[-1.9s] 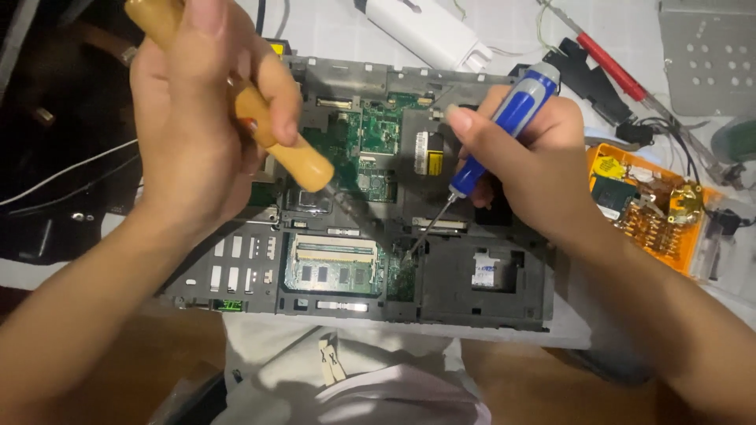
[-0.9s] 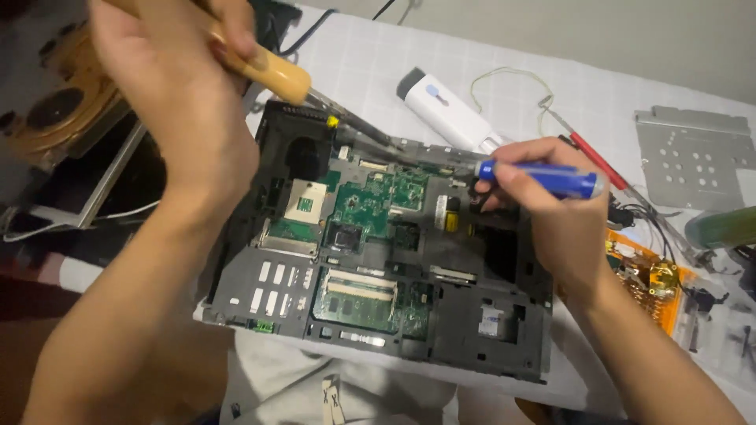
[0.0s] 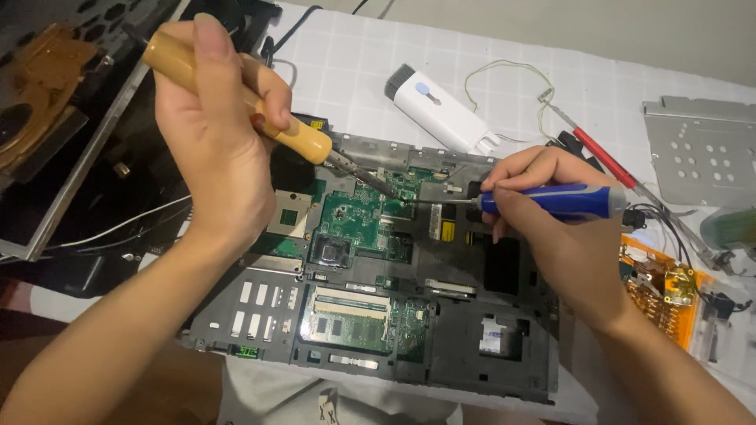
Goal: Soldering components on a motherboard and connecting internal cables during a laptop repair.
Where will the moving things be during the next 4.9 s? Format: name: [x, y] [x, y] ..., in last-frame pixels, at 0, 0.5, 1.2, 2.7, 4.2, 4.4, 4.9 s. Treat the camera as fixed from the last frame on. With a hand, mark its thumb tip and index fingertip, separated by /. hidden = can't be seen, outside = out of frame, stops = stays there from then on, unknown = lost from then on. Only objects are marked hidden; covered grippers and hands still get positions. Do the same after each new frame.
wooden-handled soldering iron: [289, 132] [295, 134] [295, 135] [267, 117] [279, 125] [294, 131] [300, 135]
blue and gray screwdriver: [514, 202] [522, 203] [519, 204] [535, 190] [529, 186] [525, 194] [522, 198]
left hand: [211, 29]/[229, 62] [218, 33]/[231, 65] [225, 35]/[234, 59] [148, 4]/[191, 41] [168, 22]/[207, 53] [213, 33]/[231, 60] [231, 44]/[246, 65]
right hand: [496, 185]/[501, 201] [496, 187]/[498, 201] [496, 188]/[498, 203] [530, 182]/[539, 199] [525, 178]/[539, 197] [513, 178]/[526, 198] [505, 180]/[515, 199]

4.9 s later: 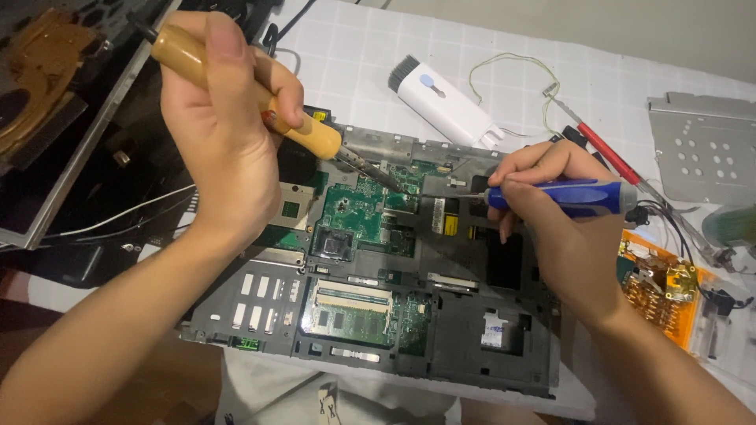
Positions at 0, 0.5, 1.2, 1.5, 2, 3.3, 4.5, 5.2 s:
blue and gray screwdriver: [526, 196] [524, 196] [526, 198] [525, 198] [524, 197] [529, 195] [533, 204] [529, 219]
left hand: [229, 31]/[244, 54] [232, 29]/[242, 55] [221, 19]/[239, 56] [221, 19]/[238, 57] [220, 20]/[239, 60] [200, 19]/[234, 63] [204, 25]/[236, 81] [217, 40]/[246, 87]
right hand: [509, 177]/[518, 197] [508, 177]/[516, 199] [504, 177]/[513, 198] [505, 177]/[512, 198] [503, 178]/[512, 198] [511, 214]/[501, 214] [502, 213]/[500, 219] [490, 218]/[484, 229]

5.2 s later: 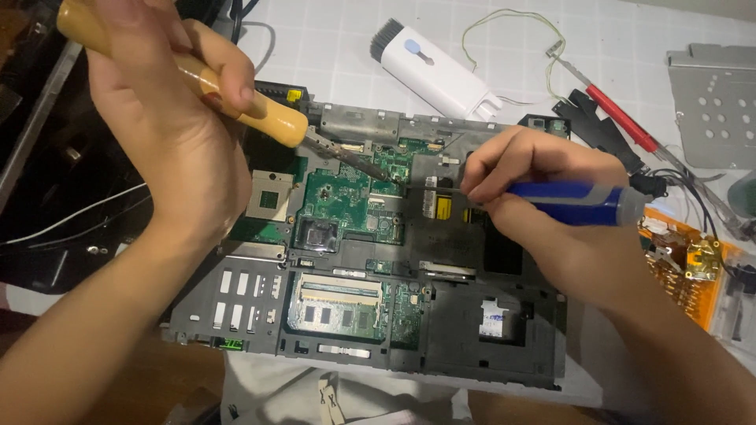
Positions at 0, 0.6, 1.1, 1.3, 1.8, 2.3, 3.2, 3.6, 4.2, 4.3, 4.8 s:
wooden-handled soldering iron: [260, 112] [260, 107] [259, 108] [258, 107] [260, 109] [262, 109] [262, 112] [256, 112] [218, 86] [204, 71] [206, 53]
blue and gray screwdriver: [532, 198] [531, 198] [529, 198] [527, 204] [530, 206] [534, 183] [538, 166] [535, 162] [551, 139] [568, 125] [587, 112]
left hand: [124, 0]/[194, 63] outside/[192, 45] outside/[180, 49] outside/[178, 52] outside/[180, 46] outside/[184, 50] outside/[191, 43] outside/[177, 50] outside/[136, 29] outside/[103, 10] outside
right hand: [488, 199]/[480, 212] [491, 199]/[482, 215] [490, 202]/[484, 200] [494, 224]/[488, 226] [493, 222]/[496, 234] [488, 195]/[472, 191] [487, 147]/[476, 157] [486, 141]/[488, 153] [541, 98]/[543, 145] [580, 77]/[565, 121] [615, 62]/[588, 104]

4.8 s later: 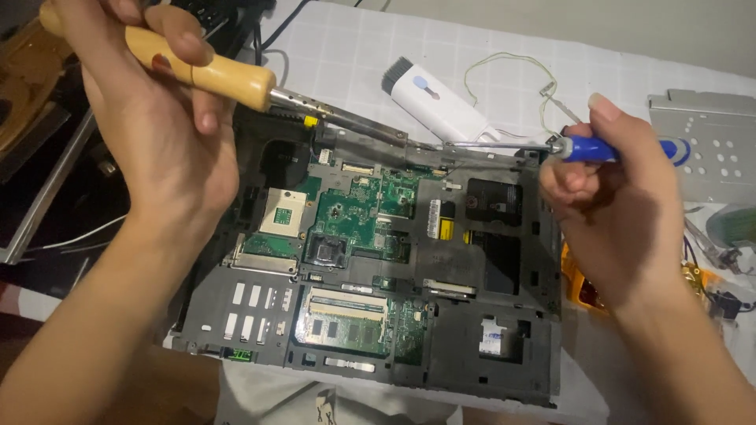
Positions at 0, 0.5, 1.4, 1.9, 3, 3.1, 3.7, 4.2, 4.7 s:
wooden-handled soldering iron: [242, 85] [247, 86] [245, 85] [248, 89] [225, 77] stops
blue and gray screwdriver: [573, 149] [575, 151] [570, 152] [566, 153] [554, 153] stops
left hand: outside/[140, 18] outside/[141, 23] [60, 4]/[133, 25] [56, 9]/[139, 33] [32, 0]/[114, 26] outside/[115, 24] outside/[108, 22] outside/[114, 24] outside/[111, 27]
right hand: [596, 108]/[574, 141] [595, 112]/[573, 140] [593, 113]/[574, 143] [585, 116]/[567, 146] [561, 139]/[570, 182] [562, 145]/[572, 178] [562, 150]/[560, 162] [558, 155]/[562, 164] [556, 154]/[558, 169]

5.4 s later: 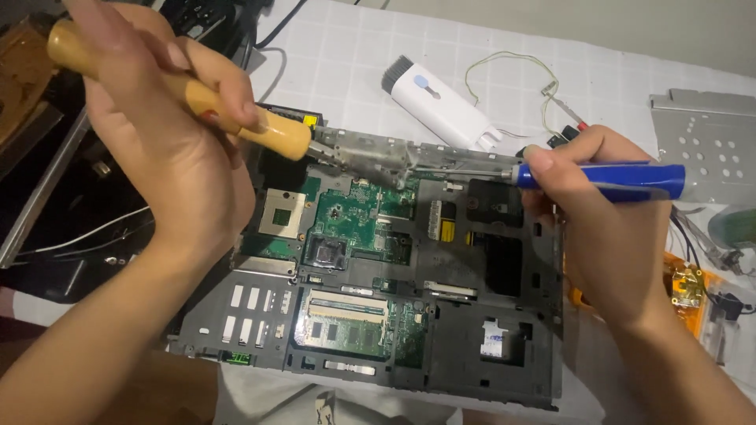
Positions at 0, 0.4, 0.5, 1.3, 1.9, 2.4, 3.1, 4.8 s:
wooden-handled soldering iron: [260, 125] [265, 125] [269, 130] [275, 133] [273, 127] [273, 125] [255, 122] hidden
blue and gray screwdriver: [549, 178] [547, 181] [550, 181] [544, 181] [542, 183] [540, 214] [558, 180] outside
black power cord with plug: [286, 21] [286, 21] [286, 21] [286, 21] [286, 21] [286, 21] [286, 21] outside
left hand: [97, 27]/[181, 65] [111, 39]/[187, 60] [131, 30]/[198, 70] [128, 24]/[207, 72] [132, 20]/[204, 68] [142, 17]/[203, 66] outside/[183, 49] unknown
right hand: [534, 155]/[545, 193] [527, 155]/[541, 198] [531, 153]/[545, 196] [530, 151]/[539, 196] [522, 157]/[535, 194] [496, 206]/[511, 204] [530, 161]/[535, 176] outside

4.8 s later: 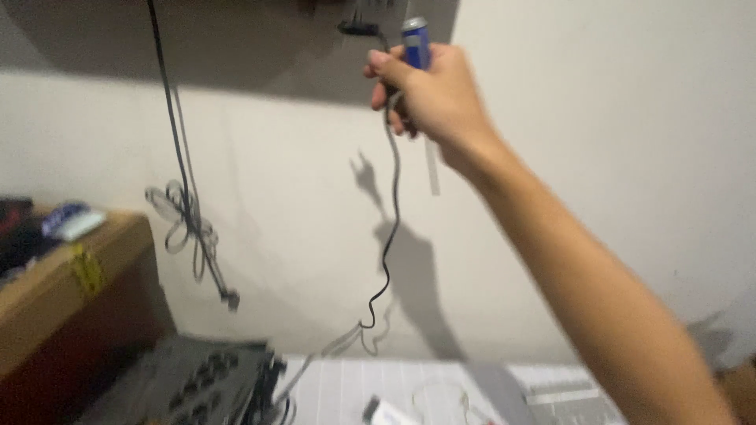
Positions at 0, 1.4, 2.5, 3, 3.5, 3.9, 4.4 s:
wooden-handled soldering iron: hidden [317, 258] [310, 255] [313, 252] [451, 186] [576, 202] [592, 214]
blue and gray screwdriver: [422, 83] [481, 105] [397, 181] [398, 169] [747, 107] outside [685, 332]
black power cord with plug: [393, 153] [407, 110] [364, 190] [361, 190] [451, 186] stops
right hand: [373, 57]/[373, 76] [445, 122]/[433, 111] [376, 187]/[369, 179] [375, 185]/[365, 172] outside outside [699, 301]/[660, 313]

